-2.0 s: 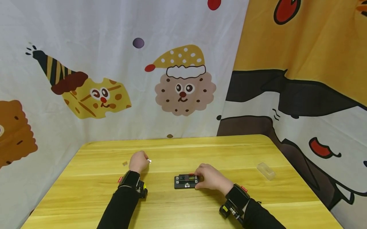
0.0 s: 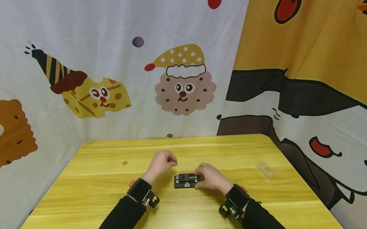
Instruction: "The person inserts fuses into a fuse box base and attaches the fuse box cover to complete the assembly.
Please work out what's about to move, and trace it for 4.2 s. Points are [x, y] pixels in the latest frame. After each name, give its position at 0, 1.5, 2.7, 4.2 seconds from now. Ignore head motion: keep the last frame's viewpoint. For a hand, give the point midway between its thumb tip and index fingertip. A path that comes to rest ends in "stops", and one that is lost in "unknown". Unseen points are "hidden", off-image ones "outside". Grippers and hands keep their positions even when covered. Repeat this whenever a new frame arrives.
small blue blade fuse: [176, 163] hidden hidden [183, 176]
left hand: [177, 163] [185, 175] stops

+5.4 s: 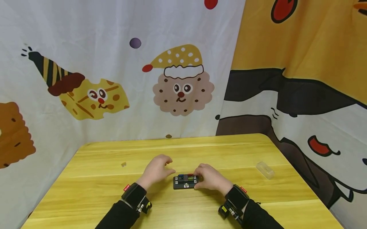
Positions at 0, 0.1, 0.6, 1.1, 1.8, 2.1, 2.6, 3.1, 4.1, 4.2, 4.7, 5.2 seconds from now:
left hand: [175, 168] [172, 167] [154, 162] [140, 159] [130, 159] [126, 160] [123, 163] [123, 165] [123, 166] [123, 166] [123, 166] [126, 164]

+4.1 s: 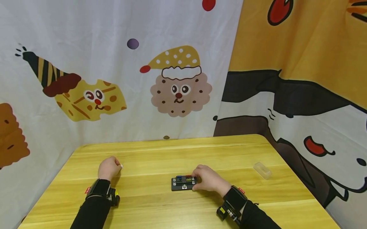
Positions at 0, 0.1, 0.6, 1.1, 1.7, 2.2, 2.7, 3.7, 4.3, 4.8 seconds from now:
small orange-yellow blade fuse: [122, 165] [121, 165] [122, 166] [125, 165] [139, 162] [156, 166] [168, 171] [179, 178] stops
left hand: [120, 168] [120, 168] [120, 168] [123, 166] [137, 163] [154, 167] [166, 172] [179, 180] stops

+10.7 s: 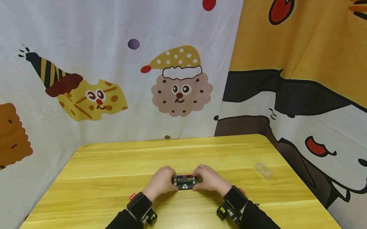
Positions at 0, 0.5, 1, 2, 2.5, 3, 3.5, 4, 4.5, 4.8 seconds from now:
clear plastic fuse box cover: [263, 170] [263, 170] [263, 170] [263, 170] [262, 169] [246, 166] [219, 166] [196, 167] [186, 174] [184, 176]
right hand: [194, 184] [196, 183] [209, 175] [259, 166] [266, 171] [250, 166] [222, 166] [198, 168] [187, 175] [186, 177]

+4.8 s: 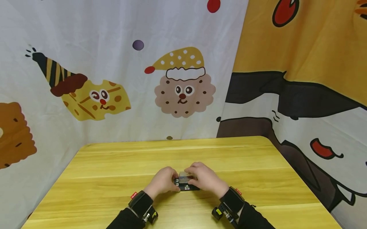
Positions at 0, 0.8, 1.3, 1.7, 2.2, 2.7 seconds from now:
left hand: [180, 187] [180, 187] [183, 180] stops

